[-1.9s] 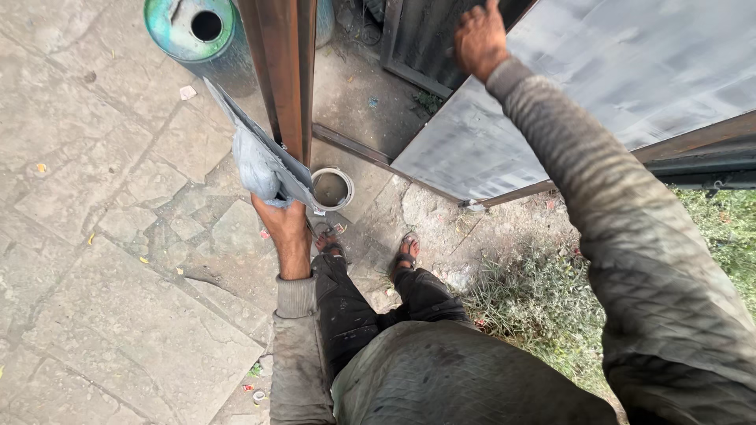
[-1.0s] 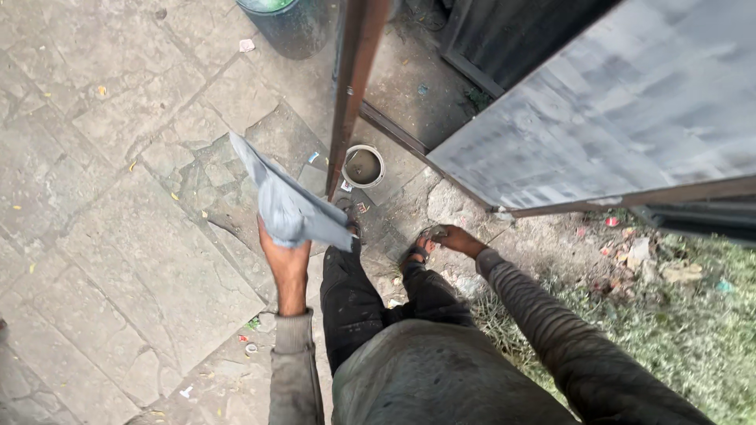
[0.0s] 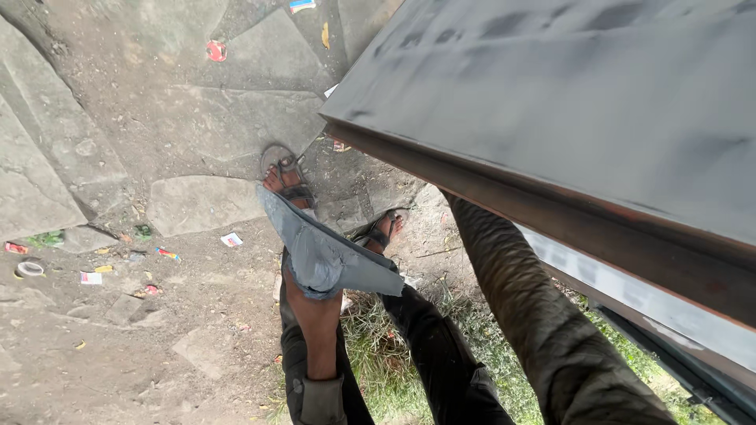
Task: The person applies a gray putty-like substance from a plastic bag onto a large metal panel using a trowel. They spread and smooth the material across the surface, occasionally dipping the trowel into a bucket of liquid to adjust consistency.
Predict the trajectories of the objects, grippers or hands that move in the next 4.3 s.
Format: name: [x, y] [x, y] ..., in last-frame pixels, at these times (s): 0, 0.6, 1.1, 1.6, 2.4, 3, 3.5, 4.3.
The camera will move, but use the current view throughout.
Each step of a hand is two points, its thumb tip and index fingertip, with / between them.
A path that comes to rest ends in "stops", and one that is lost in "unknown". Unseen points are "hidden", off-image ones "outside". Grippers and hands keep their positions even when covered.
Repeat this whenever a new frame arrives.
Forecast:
wide triangular putty blade: [325, 251] [318, 269] [312, 251] [434, 347] hidden hidden hidden hidden
gray metal door with brown frame: [567, 118] [565, 138] [562, 138] [755, 83] [755, 83] [755, 83] hidden hidden
left hand: [343, 271]/[301, 246] [334, 278]/[300, 249] [329, 273]/[298, 246] [425, 389]/[388, 323] unknown
right hand: [427, 114]/[434, 106] [438, 109]/[442, 104] [467, 110]/[469, 105] [495, 334]/[464, 304] unknown

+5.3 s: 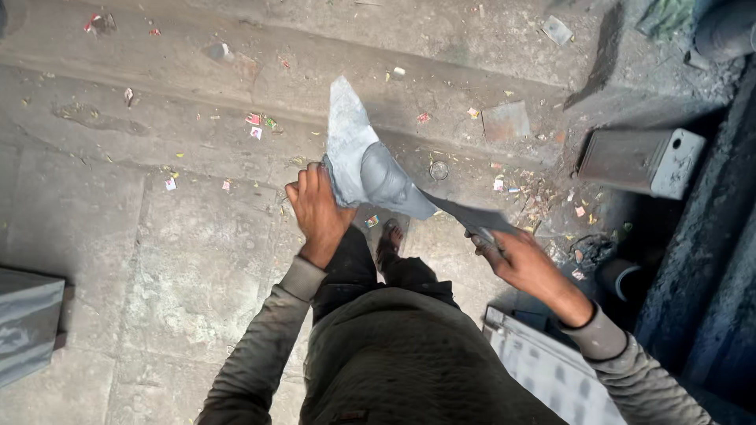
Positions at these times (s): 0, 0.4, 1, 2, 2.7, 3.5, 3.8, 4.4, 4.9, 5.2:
wide triangular putty blade: [366, 159] outside outside outside outside outside outside outside outside outside
T-shaped metal scraper: [475, 222] outside outside hidden outside outside outside outside outside outside
left hand: [362, 201]/[330, 176] outside outside outside outside outside outside outside outside outside
right hand: [486, 249]/[477, 225] outside outside unknown

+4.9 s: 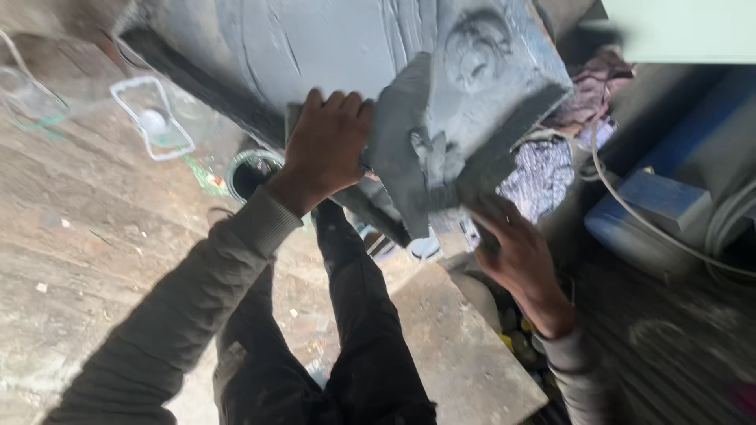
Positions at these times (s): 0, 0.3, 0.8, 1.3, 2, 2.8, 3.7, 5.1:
wide triangular putty blade: [399, 142] [453, 176] [357, 154] [349, 149] stops
T-shaped metal scraper: [455, 195] [603, 83] [466, 170] [386, 253] [365, 237] [388, 171] [392, 250] [358, 289]
left hand: [365, 160]/[369, 108] [355, 195]/[366, 164] [352, 199]/[331, 161] [374, 219]/[352, 146] [344, 204]/[334, 129] [366, 218]/[356, 147] [333, 245]/[324, 102] [359, 290]/[397, 164]
right hand: [483, 235]/[467, 201] [561, 130]/[563, 109] [464, 202]/[471, 176] [414, 275]/[394, 256] [392, 266]/[373, 240] [394, 220]/[388, 181] [418, 280]/[393, 241] [404, 303]/[359, 281]

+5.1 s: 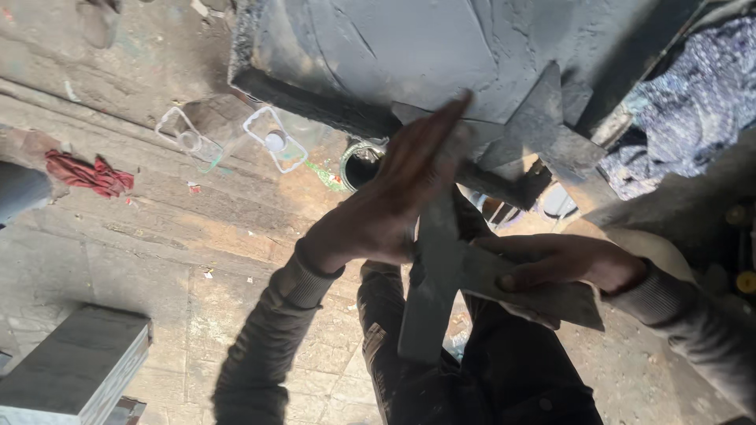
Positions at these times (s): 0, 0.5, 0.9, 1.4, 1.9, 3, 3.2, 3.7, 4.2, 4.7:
wide triangular putty blade: [472, 132] [472, 132] [447, 128] [456, 130] [444, 136] [488, 212] [426, 219] [390, 264] [394, 278] [381, 257]
T-shaped metal scraper: [461, 269] [489, 245] [590, 108] [618, 131] [604, 126] outside [599, 89] [526, 13] outside [457, 72]
left hand: [454, 272]/[453, 134] [465, 264]/[448, 103] [469, 178]/[434, 144] [469, 171]/[429, 141] [458, 179]/[442, 142] [458, 209]/[461, 186] [412, 227]/[395, 192] [401, 291]/[378, 275] [396, 307]/[366, 293] [383, 280]/[346, 264]
right hand: [514, 281]/[463, 261] [489, 231]/[449, 208] [564, 149]/[583, 123] [596, 171]/[621, 145] [582, 164]/[604, 124] [721, 53]/outside [601, 111]/[605, 64] outside outside [465, 102]/[444, 60]

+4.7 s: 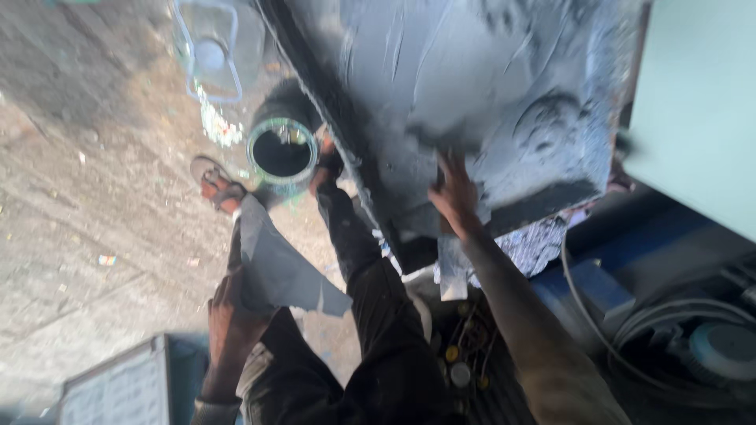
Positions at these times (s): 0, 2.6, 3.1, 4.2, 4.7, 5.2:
wide triangular putty blade: [278, 266] hidden outside stops
T-shaped metal scraper: [446, 148] [492, 53] [478, 52] [473, 145] [472, 165] [554, 184]
open green-rimmed tin can: [282, 149] [282, 149] [284, 146] [411, 223] [461, 188] [479, 187]
left hand: [283, 300]/[245, 263] [279, 125]/[273, 103] [294, 175]/[292, 168] [438, 294]/[393, 290] [466, 223]/[457, 230] [489, 210]/[485, 194]
right hand: [434, 173]/[445, 132] [456, 100]/[463, 54] [460, 109]/[469, 64] [458, 172]/[467, 131] [450, 204]/[468, 176] [534, 220]/[558, 181]

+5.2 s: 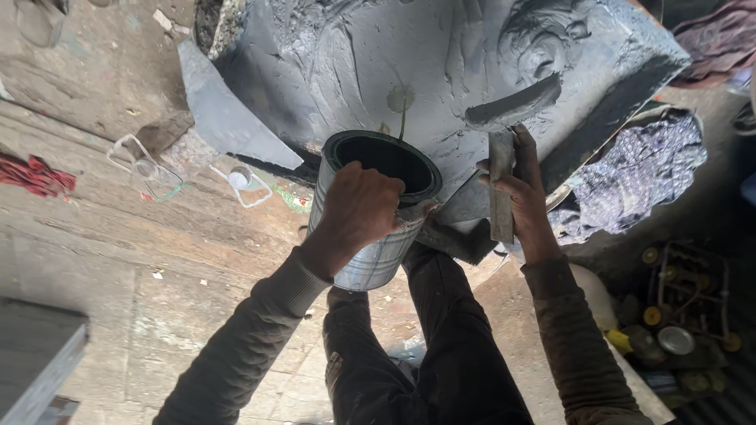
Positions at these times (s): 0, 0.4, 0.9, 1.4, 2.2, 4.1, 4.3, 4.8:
wide triangular putty blade: [227, 112] [227, 112] [227, 112] [227, 112] [227, 112] [235, 223] [259, 281] [302, 310]
T-shaped metal scraper: [506, 132] [493, 163] [440, 99] [434, 129] [394, 114] hidden hidden [412, 130]
open green-rimmed tin can: [372, 203] [360, 212] [339, 241] [274, 301] [304, 213] [310, 216] stops
left hand: [406, 211]/[387, 203] [401, 230]/[374, 231] [388, 292]/[349, 296] [319, 341]/[313, 325] [333, 237]/[333, 227] [237, 237]/[212, 225] [266, 295]/[267, 277] [324, 333]/[309, 310]
right hand: [497, 182]/[516, 124] [486, 183]/[495, 134] [443, 134]/[440, 83] [435, 152]/[439, 124] [405, 157]/[387, 120] unknown

